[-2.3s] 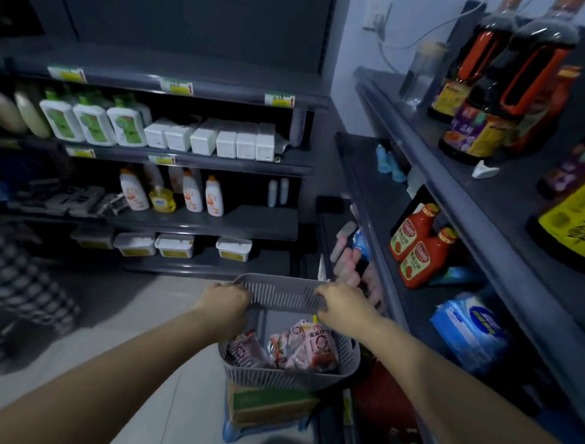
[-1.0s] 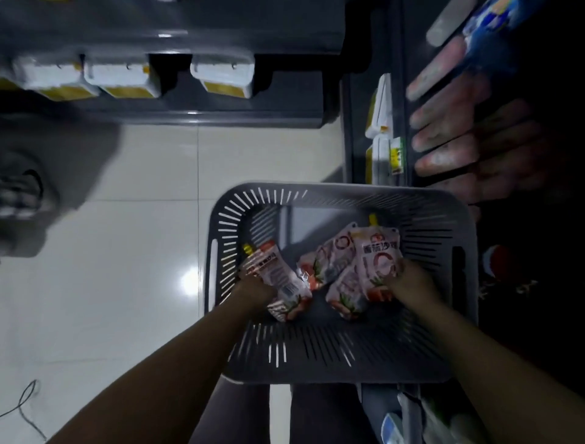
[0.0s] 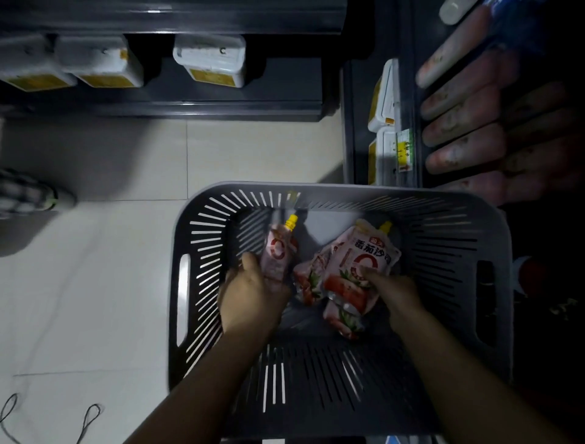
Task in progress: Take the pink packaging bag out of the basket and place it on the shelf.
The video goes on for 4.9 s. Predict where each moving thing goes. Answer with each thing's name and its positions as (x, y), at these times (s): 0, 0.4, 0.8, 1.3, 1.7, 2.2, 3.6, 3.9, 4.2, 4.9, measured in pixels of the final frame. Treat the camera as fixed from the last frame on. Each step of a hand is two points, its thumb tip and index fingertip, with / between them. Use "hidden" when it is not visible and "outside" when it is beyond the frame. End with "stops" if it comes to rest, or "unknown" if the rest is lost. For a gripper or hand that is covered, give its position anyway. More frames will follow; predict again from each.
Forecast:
pink ketchup pouch with yellow cap: (277, 255) (295, 262) (297, 263) (295, 284) (300, 299) hidden hidden hidden hidden hidden
pink ketchup pouch with yellow cap: (360, 267) (359, 299) (355, 299) (353, 297) (406, 301) hidden hidden hidden hidden hidden
left hand: (284, 281)/(254, 266) (323, 293)/(330, 284) (297, 270)/(285, 252) (308, 295)/(303, 282) (314, 291)/(331, 292) unknown
right hand: (358, 273)/(365, 273) (350, 311)/(357, 292) (348, 307)/(353, 293) (341, 300)/(345, 284) (384, 294)/(362, 270) unknown

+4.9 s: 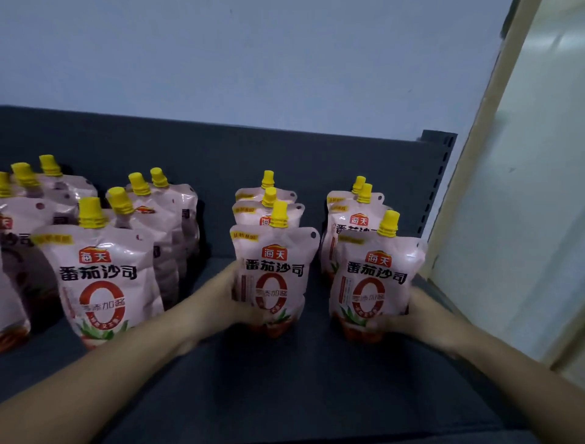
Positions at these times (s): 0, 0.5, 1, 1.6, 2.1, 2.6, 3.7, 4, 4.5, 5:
pink ketchup pouch with yellow cap: (273, 277) (277, 265) (274, 264) (278, 265) (277, 262) (286, 227) (279, 253) (275, 271) (268, 264) (266, 264)
pink ketchup pouch with yellow cap: (373, 284) (362, 264) (363, 263) (363, 264) (367, 262) stops
left hand: (273, 316)/(275, 266) (272, 302)/(266, 255) (270, 300)/(263, 255) (258, 314)/(250, 283) (271, 312)/(262, 277) (295, 306)/(276, 230) (286, 319)/(267, 234) (273, 329)/(257, 236) (267, 313)/(247, 241) (282, 316)/(244, 253)
right hand: (366, 324)/(355, 290) (357, 300)/(355, 273) (357, 298)/(362, 273) (381, 282)/(405, 272) (275, 323)/(289, 280) (281, 295)/(307, 208) (283, 331)/(305, 232) (279, 314)/(294, 235) (273, 304)/(280, 245) (288, 290)/(282, 269)

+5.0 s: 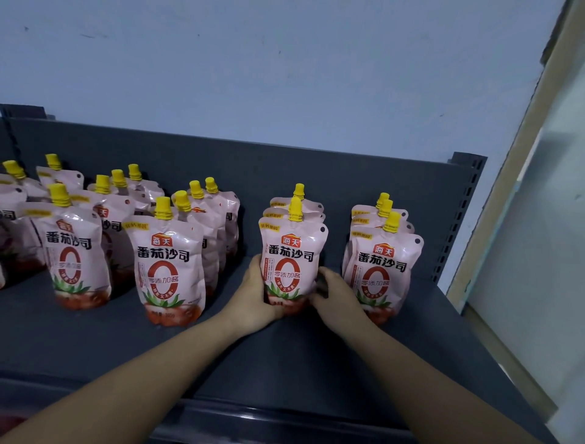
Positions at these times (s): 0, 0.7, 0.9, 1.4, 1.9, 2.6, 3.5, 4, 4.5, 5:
left hand: (300, 310)/(273, 253) (235, 372)/(225, 314) (207, 393)/(204, 336) (110, 412)/(122, 336) unknown
right hand: (308, 289)/(305, 270) (370, 308)/(362, 316) (380, 310)/(373, 315) (217, 320)/(207, 321) outside outside outside outside outside outside

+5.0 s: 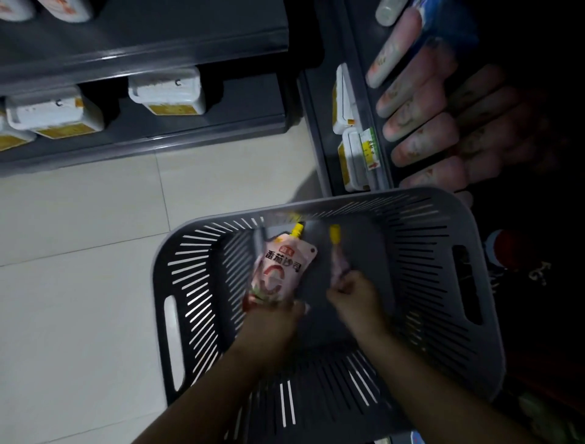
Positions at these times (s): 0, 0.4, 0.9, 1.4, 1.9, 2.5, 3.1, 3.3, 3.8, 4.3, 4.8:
pink ketchup pouch with yellow cap: (279, 271) (278, 278) (284, 290) (296, 330) outside hidden hidden hidden hidden hidden hidden
pink ketchup pouch with yellow cap: (339, 267) (324, 277) (332, 281) (370, 302) outside hidden hidden hidden hidden hidden hidden
left hand: (297, 326)/(299, 303) (286, 295)/(262, 276) (293, 303)/(286, 288) (314, 353)/(308, 322) unknown
right hand: (325, 294)/(331, 290) (331, 291)/(350, 281) (320, 295)/(325, 286) (363, 337)/(357, 303) unknown

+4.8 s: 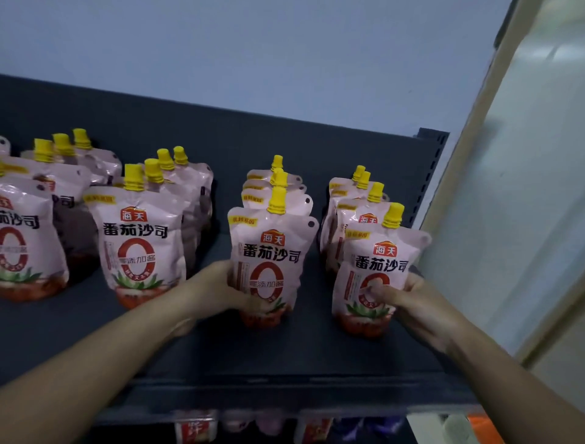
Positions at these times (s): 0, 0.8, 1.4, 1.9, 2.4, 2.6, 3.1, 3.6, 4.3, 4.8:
pink ketchup pouch with yellow cap: (270, 266) (270, 258) (268, 251) stops
pink ketchup pouch with yellow cap: (376, 279) (376, 262) stops
left hand: (269, 310)/(276, 276) (270, 316)/(264, 269) (274, 301)/(254, 262) (261, 295)/(248, 266) (257, 295)/(235, 296) (315, 304)/(308, 310) (328, 283)/(327, 288) (324, 289)/(325, 289) (244, 297)/(235, 298) (231, 278)/(227, 287)
right hand: (371, 294)/(358, 276) (366, 293)/(370, 263) (374, 283)/(399, 262) (352, 299)/(373, 268) (362, 305)/(376, 272) (372, 309)/(377, 279) (385, 289)/(379, 284) (386, 290)/(383, 292) (311, 308)/(316, 303) (287, 290)/(288, 287)

